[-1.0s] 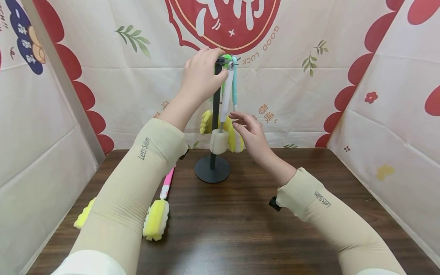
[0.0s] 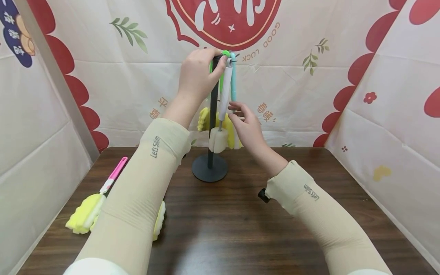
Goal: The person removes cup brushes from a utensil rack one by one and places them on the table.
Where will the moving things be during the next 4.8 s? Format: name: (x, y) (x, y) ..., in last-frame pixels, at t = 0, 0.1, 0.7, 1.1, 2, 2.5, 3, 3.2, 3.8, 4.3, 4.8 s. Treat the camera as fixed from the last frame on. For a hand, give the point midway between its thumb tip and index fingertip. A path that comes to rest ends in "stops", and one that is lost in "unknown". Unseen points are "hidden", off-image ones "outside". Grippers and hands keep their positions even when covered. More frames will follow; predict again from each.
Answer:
white sponge cup brush: (222, 115) (222, 115) (217, 113) (218, 115) (225, 116) (231, 119) (239, 123) (240, 126) (244, 140) (244, 147) (247, 154)
right hand: (237, 108) (235, 107) (224, 105) (225, 106) (231, 106) (237, 109) (244, 114) (245, 117) (249, 131) (249, 138) (252, 143)

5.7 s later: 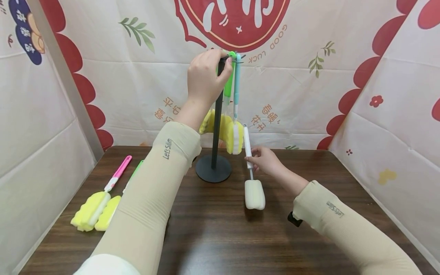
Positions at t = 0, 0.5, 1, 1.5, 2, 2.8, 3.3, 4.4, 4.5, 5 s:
white sponge cup brush: (250, 166) (247, 171) (246, 175) (245, 176) (245, 179) (245, 180) (246, 180) stops
right hand: (255, 156) (252, 163) (251, 168) (249, 170) (249, 173) (248, 175) (249, 175) (255, 167) (255, 165) (252, 160)

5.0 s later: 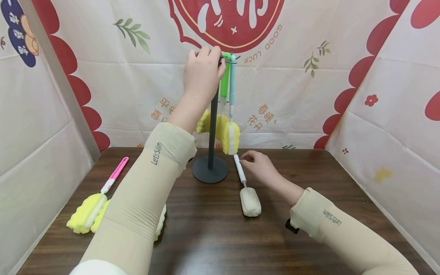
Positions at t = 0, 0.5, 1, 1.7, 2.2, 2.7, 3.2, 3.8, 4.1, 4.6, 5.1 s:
blue-handled yellow sponge brush: (232, 107) (232, 107) (232, 107) (225, 111) (224, 111) (224, 111) (225, 111) (226, 110) (228, 108) (229, 106) (238, 110)
left hand: (229, 60) (223, 59) (218, 58) stops
right hand: (248, 160) (247, 145) (240, 128) (233, 119) (228, 119) (230, 121) (230, 121) (232, 119) (234, 118) (236, 117) (244, 120)

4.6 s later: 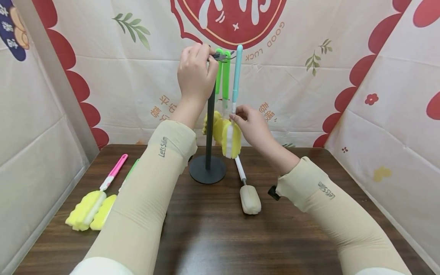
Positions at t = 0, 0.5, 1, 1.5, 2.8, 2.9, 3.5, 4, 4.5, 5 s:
blue-handled yellow sponge brush: (234, 104) (243, 108) (251, 112) (260, 117) (272, 133) (273, 134) (276, 143) (275, 148) (273, 155) (269, 159)
right hand: (238, 115) (246, 118) (254, 123) (262, 126) (276, 140) (276, 140) (280, 149) (280, 153) (279, 160) (276, 163)

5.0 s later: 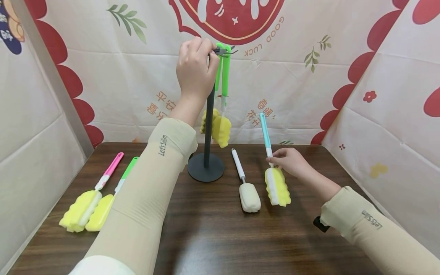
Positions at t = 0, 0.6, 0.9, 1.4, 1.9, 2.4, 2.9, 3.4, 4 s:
blue-handled yellow sponge brush: (269, 156) (268, 160) (267, 162) (265, 164) (263, 166) (263, 169) (261, 172) (259, 174) (257, 174)
right hand: (276, 161) (274, 165) (273, 166) (271, 168) (269, 169) (268, 172) (267, 174) (265, 176) (264, 178)

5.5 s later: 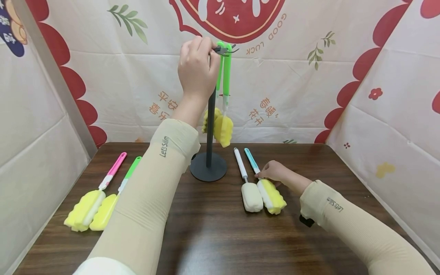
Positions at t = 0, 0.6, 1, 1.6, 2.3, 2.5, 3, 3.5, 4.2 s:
left hand: (219, 49) (220, 49) (219, 49) (220, 49) (230, 51) stops
right hand: (265, 178) (266, 177) (268, 174) (268, 169) (263, 160) (263, 156) (260, 148) (260, 139) (259, 123)

